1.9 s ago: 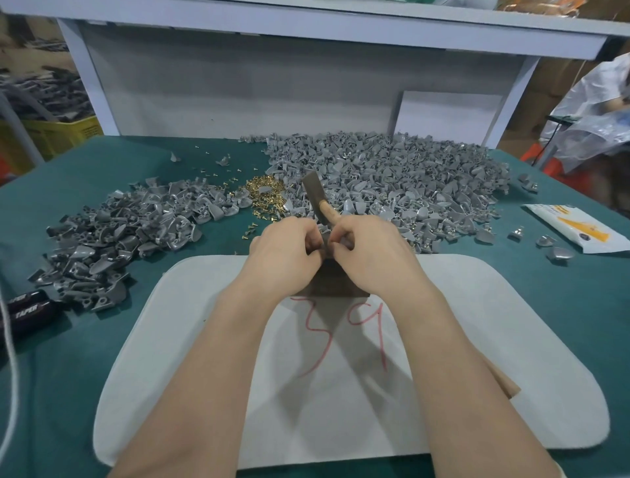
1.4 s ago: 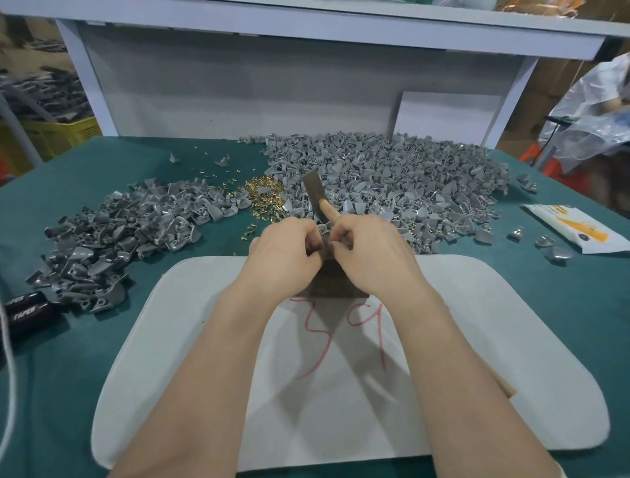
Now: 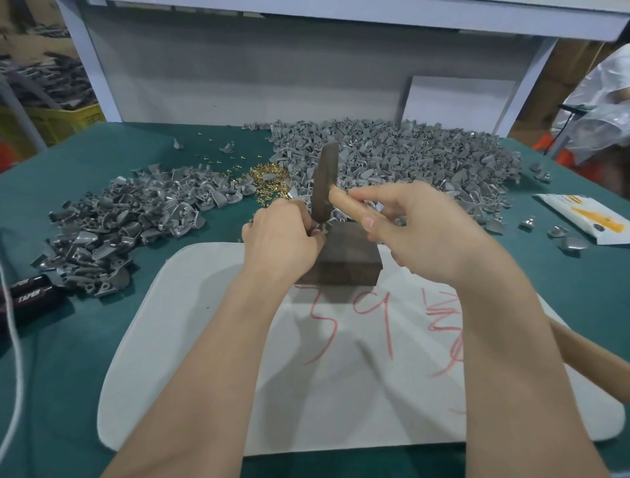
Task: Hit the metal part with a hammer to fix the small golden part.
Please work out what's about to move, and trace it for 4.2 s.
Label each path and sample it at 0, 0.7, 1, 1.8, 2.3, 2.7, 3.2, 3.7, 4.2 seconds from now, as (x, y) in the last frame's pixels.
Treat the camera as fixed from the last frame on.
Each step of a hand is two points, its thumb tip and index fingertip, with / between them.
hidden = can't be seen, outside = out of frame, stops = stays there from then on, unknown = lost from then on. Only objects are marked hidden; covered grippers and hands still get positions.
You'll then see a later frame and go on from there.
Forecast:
wooden-handled hammer: (346, 202) (347, 204) (353, 181) (337, 197) (338, 195) (340, 194) (334, 195) (356, 195) (342, 193)
small gray metal part: (320, 228) (320, 228) (320, 226) (333, 237) stops
left hand: (318, 227)/(314, 229) (319, 228)/(315, 233) (316, 228)/(311, 233) (336, 234)/(332, 236) (335, 235)/(330, 239) (336, 234)/(329, 241) (329, 233)/(333, 236) (327, 234)/(325, 240) (328, 235)/(326, 239)
right hand: (358, 206)/(336, 188) (360, 207)/(337, 192) (371, 194)/(346, 169) (335, 231)/(327, 232) (341, 229)/(332, 226) (342, 226)/(336, 225) (349, 224)/(326, 199) (359, 221)/(343, 221) (335, 227)/(333, 221)

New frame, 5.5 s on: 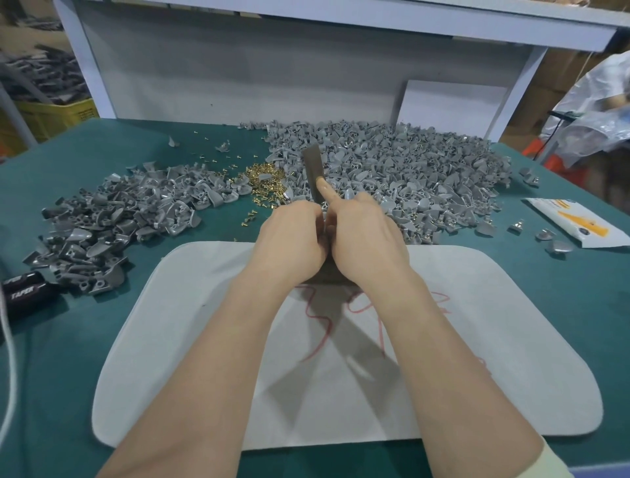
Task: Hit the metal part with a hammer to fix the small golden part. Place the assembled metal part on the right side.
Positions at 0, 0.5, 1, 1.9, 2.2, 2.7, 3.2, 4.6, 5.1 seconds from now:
wooden-handled hammer: (327, 190) (331, 194) (345, 190) (334, 205) (334, 206) (342, 196) (349, 178) (348, 213) (338, 231)
small gray metal part: (327, 232) (328, 232) (312, 228) (312, 228) (312, 228) (313, 227) (313, 225) (295, 192) (302, 195)
left hand: (320, 229)/(320, 233) (326, 230)/(319, 236) (308, 227)/(301, 231) (308, 227)/(301, 231) (308, 228)/(303, 230) (308, 227)/(300, 232) (307, 226)/(300, 230) (296, 187)/(292, 191) (310, 189)/(306, 188)
right hand: (341, 217)/(318, 173) (331, 223)/(322, 223) (359, 205)/(341, 177) (350, 212)/(326, 188) (349, 214)/(323, 193) (357, 204)/(334, 178) (361, 190)/(341, 163) (353, 212)/(357, 221) (348, 232)/(342, 227)

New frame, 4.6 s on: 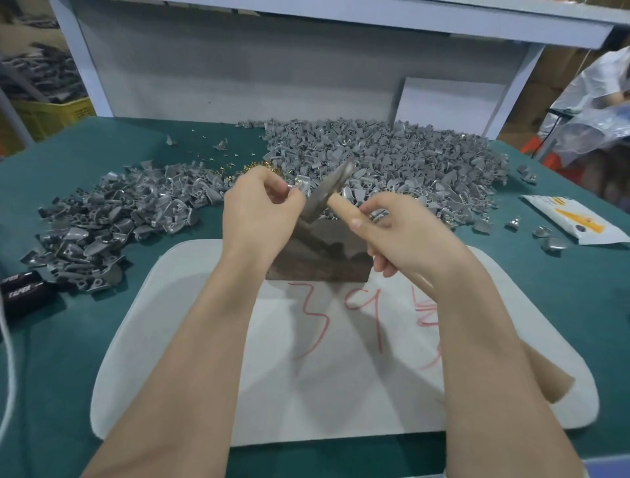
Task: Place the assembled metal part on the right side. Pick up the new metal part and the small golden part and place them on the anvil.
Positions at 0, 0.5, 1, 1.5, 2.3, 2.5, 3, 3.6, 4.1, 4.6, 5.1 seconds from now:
wooden-handled hammer: (345, 210) (336, 228) stops
small gray metal part: (292, 189) (299, 192) (359, 173) hidden hidden hidden hidden hidden hidden hidden hidden
small gray metal part: hidden hidden hidden hidden hidden (226, 154) (310, 163) (171, 130) (197, 138) (209, 141) (275, 156)
left hand: (294, 185)/(289, 189) (308, 187)/(304, 186) (289, 175)/(286, 161) (170, 165)/(160, 159) (143, 162)/(138, 154) (189, 157)/(182, 145) (304, 163)/(308, 159) (178, 139)/(171, 129) (203, 147)/(195, 135) (216, 150)/(208, 138) (277, 159)/(271, 151)
right hand: (350, 210)/(354, 218) (345, 230)/(340, 224) (362, 171)/(356, 174) (242, 176)/(232, 175) (218, 199)/(219, 189) (231, 160)/(222, 152) (308, 146)/(314, 168) (236, 205)/(232, 204) (224, 204)/(225, 211) (220, 189)/(221, 206) (327, 156)/(328, 165)

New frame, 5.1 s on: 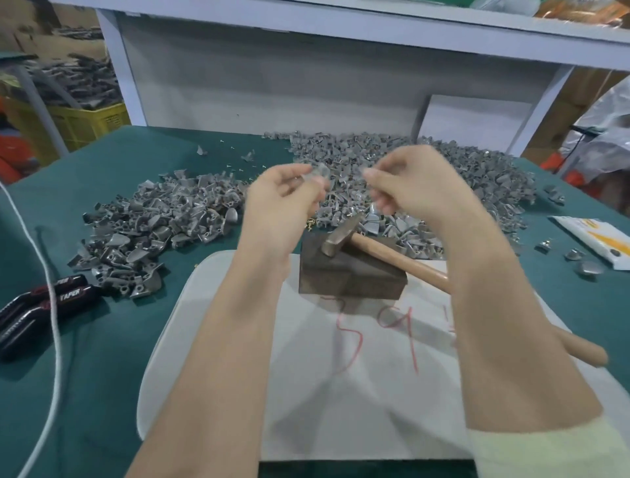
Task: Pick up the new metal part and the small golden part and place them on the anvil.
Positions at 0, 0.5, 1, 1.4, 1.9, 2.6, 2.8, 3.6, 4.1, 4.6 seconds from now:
wooden-handled hammer: (372, 247) (369, 245) (394, 242) (415, 240) (566, 415) stops
small gray metal part: (317, 173) (351, 213) (334, 214) (343, 247) (346, 248) (353, 246) (351, 244) (350, 246) (355, 243) (348, 243)
tiny golden pin: (363, 172) hidden hidden hidden hidden (367, 219) (375, 214) (368, 216) (362, 228) hidden
left hand: (319, 177)/(314, 169) (346, 214)/(348, 197) (330, 212)/(334, 202) (369, 242)/(327, 250) (370, 247)/(348, 241) (345, 246)/(350, 242) (354, 239)/(352, 232) (340, 242)/(348, 242) (347, 241)/(351, 238) (342, 239)/(348, 236)
right hand: (366, 175)/(367, 184) (369, 239)/(413, 262) (384, 254)/(428, 260) (402, 247)/(437, 260) (431, 223)/(432, 247) (381, 219)/(365, 209) (392, 216)/(376, 203) (370, 209)/(362, 212) (368, 226)/(359, 225) (356, 234)/(348, 235)

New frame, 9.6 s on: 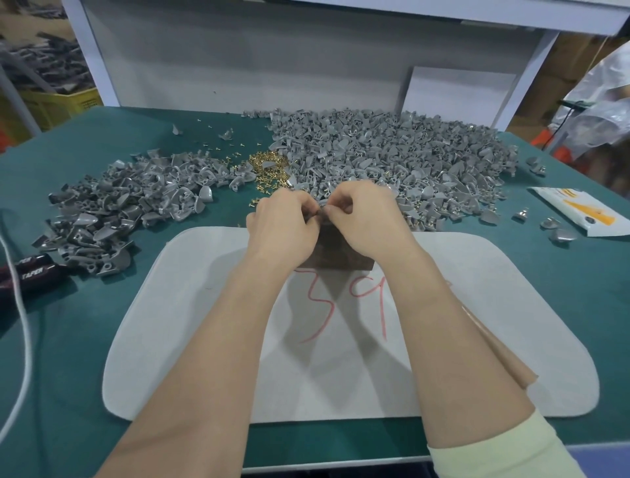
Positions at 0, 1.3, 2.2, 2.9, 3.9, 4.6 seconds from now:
right hand: (325, 205)/(324, 206) (329, 202)/(328, 207) (328, 202)/(326, 207) (331, 203)/(327, 205) (340, 199)/(328, 204) (380, 254)/(393, 255)

